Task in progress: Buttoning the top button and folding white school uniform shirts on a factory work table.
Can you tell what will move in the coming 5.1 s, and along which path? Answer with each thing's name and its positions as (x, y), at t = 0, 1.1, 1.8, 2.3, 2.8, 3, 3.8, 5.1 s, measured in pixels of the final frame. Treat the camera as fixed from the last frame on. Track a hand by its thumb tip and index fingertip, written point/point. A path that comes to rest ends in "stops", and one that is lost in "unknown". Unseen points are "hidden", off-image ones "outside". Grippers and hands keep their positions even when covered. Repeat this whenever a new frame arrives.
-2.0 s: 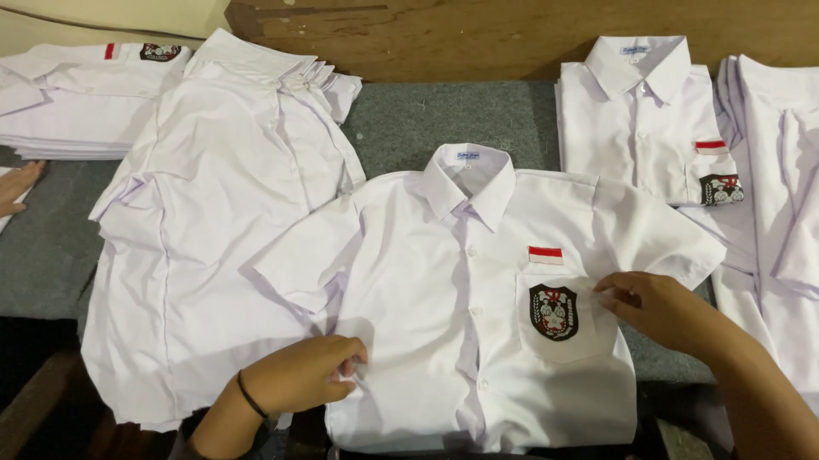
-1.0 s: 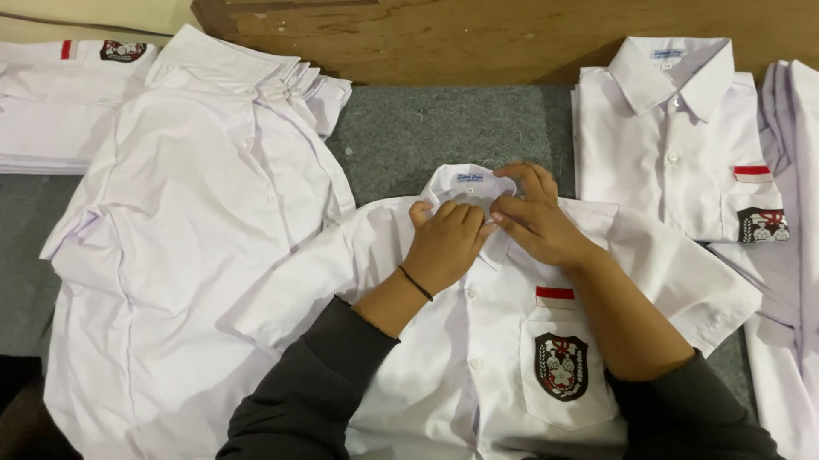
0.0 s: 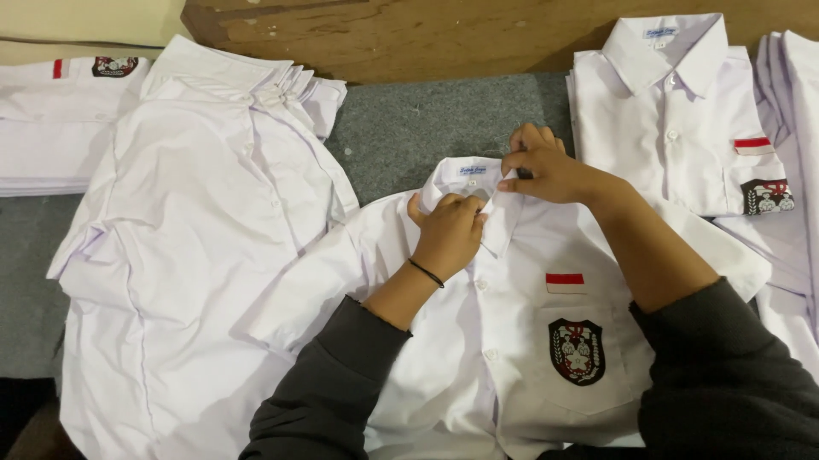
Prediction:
left hand: (483, 216)/(481, 209) (478, 215)/(488, 194) (427, 193)/(447, 197) (450, 211)/(453, 203) (453, 207)/(438, 200) (458, 204)/(435, 197) (463, 175)/(437, 171) (436, 153)/(436, 169)
right hand: (502, 185)/(506, 181) (499, 169)/(505, 169) (459, 210)/(463, 209) (463, 220)/(464, 219) (465, 225)/(467, 226) (467, 226)/(469, 231) (467, 220)/(478, 233) (455, 193)/(467, 205)

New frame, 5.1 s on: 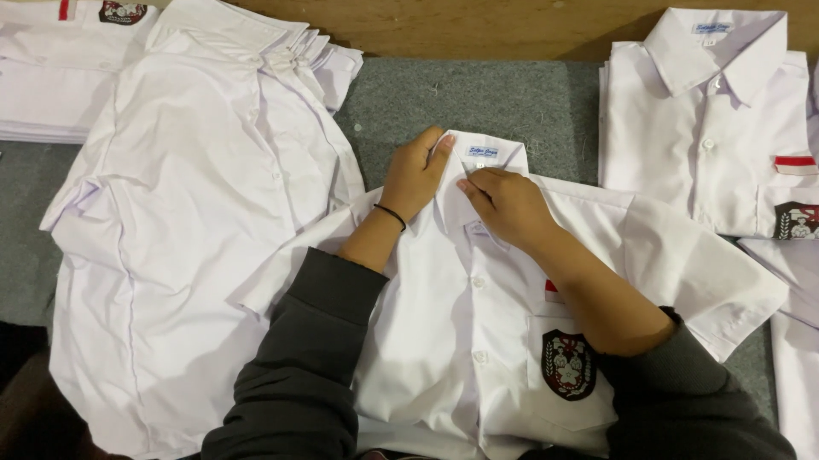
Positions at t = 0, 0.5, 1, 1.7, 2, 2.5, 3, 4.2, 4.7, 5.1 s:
left hand: (449, 139)/(447, 155) (443, 137)/(450, 143) (444, 135)/(446, 138) (492, 208)/(492, 194) (487, 206)/(486, 197) (491, 208)/(489, 196) (487, 207)/(489, 198) (559, 234)/(561, 203) (535, 191)/(537, 180) (519, 176)/(518, 174)
right hand: (464, 184)/(476, 198) (512, 164)/(509, 172) (516, 150)/(523, 171) (513, 164)/(513, 160) (507, 159)/(516, 156) (517, 146)/(517, 139) (511, 154)/(521, 160) (774, 263)/(780, 275) (760, 336)/(791, 305) (728, 320)/(734, 325)

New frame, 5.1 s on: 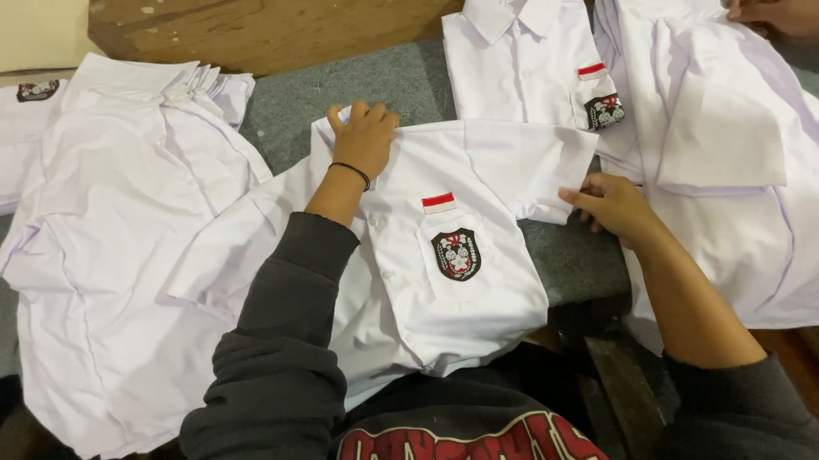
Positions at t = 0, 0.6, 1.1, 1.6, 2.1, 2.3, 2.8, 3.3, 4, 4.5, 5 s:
left hand: (393, 134)/(392, 132) (497, 249)/(503, 256) (504, 283)/(511, 282) (509, 299)/(517, 288) (424, 144)/(427, 128) (408, 133)/(396, 135) (453, 181)/(457, 151) (443, 201)/(426, 159) (442, 200)/(415, 153) (441, 199)/(415, 154) (442, 201)/(422, 160)
right hand: (566, 194)/(576, 198) (602, 181)/(609, 193) (623, 161)/(631, 177) (616, 165)/(633, 183) (597, 156)/(596, 148) (591, 139)/(590, 135) (478, 146)/(473, 122) (502, 172)/(509, 136) (456, 187)/(456, 148) (527, 152)/(525, 147) (357, 327)/(290, 299)

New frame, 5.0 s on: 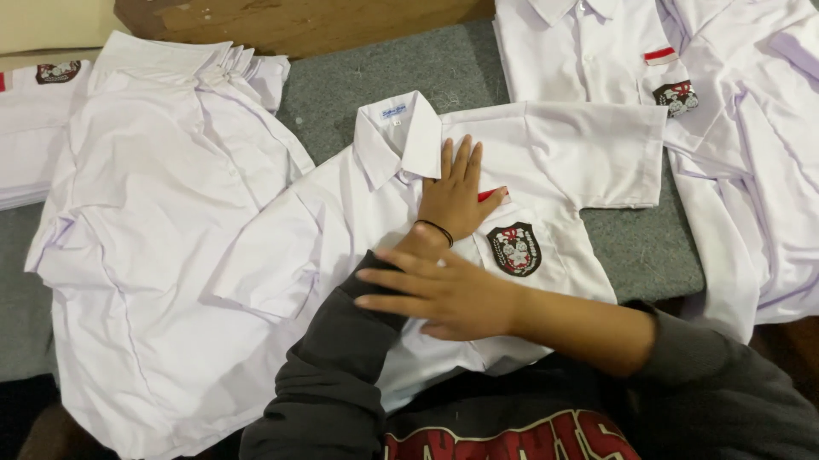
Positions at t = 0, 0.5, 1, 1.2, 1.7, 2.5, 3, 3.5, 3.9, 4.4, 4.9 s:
left hand: (501, 191)/(478, 147) (502, 197)/(481, 155) (507, 197)/(487, 155) (507, 195)/(486, 154) (500, 245)/(493, 208) (491, 324)/(494, 279) (484, 321)/(495, 286) (483, 323)/(494, 288) (482, 324)/(493, 289) (470, 331)/(486, 300) (458, 320)/(468, 290)
right hand: (423, 327)/(363, 298) (376, 440)/(311, 410) outside outside (487, 249)/(481, 207) (550, 208)/(546, 171) (501, 275)/(474, 240) (621, 177)/(648, 144) (582, 175)/(583, 136) (474, 285)/(458, 239) (535, 218)/(539, 176)

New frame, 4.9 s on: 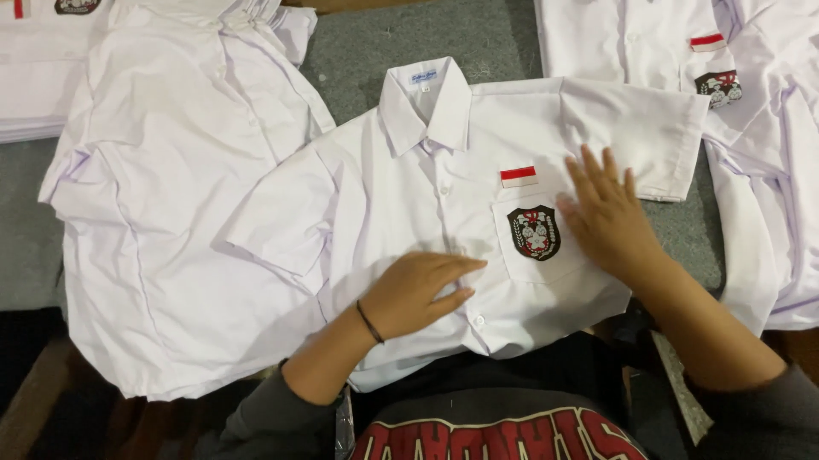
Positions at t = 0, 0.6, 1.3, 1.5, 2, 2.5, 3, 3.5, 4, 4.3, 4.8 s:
white short-sleeved uniform shirt with flag and crest: (454, 236) (449, 248) (449, 248) (449, 248) (455, 242) (454, 245) (452, 244) (450, 243) (445, 242) (437, 244) (435, 241)
left hand: (473, 293)/(484, 265) (475, 237)/(476, 200) (468, 241)/(470, 209) (440, 265)/(442, 222) (379, 171)/(376, 133) (340, 220)/(316, 182) (260, 253)/(234, 244) (189, 218)/(179, 218) (245, 259)/(220, 252) (238, 256)/(225, 252) (234, 299)/(223, 293)
right hand: (561, 199)/(570, 156) (527, 217)/(532, 171) (515, 250)/(496, 208) (522, 230)/(508, 191) (390, 170)/(376, 141) (372, 165)/(361, 138) (371, 164)/(361, 141) (371, 165)/(362, 145) (366, 178)/(354, 160) (339, 226)/(319, 208) (339, 238)/(324, 224)

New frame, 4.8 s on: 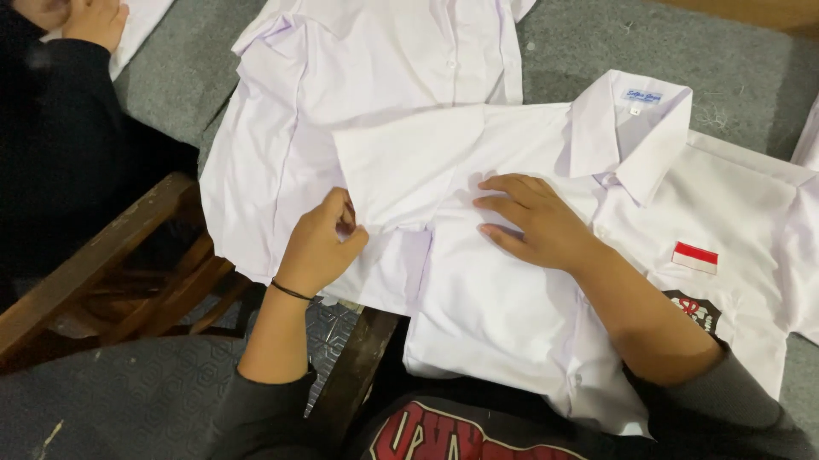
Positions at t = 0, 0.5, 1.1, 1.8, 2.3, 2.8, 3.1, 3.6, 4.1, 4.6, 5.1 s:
white short-sleeved uniform shirt with flag and crest: (586, 284) (590, 290) (591, 285) (587, 289) (588, 290) (587, 289) (588, 292) (588, 293) (595, 295) (596, 274) (645, 212)
left hand: (360, 232)/(353, 221) (337, 140)/(338, 150) (340, 113)/(333, 108) (345, 190)/(352, 144) (326, 180)/(318, 124) (498, 180)/(489, 127) (399, 145)/(385, 98) (469, 197)/(467, 143) (462, 139)/(468, 95) (508, 85)/(500, 81) outside
right hand: (484, 227)/(478, 205) (578, 101)/(556, 92) (571, 80)/(578, 99) (409, 197)/(435, 141) (454, 211)/(449, 178) (506, 181)/(525, 140) (507, 179)/(527, 141) (509, 184)/(525, 146) (796, 193)/(797, 164) outside outside

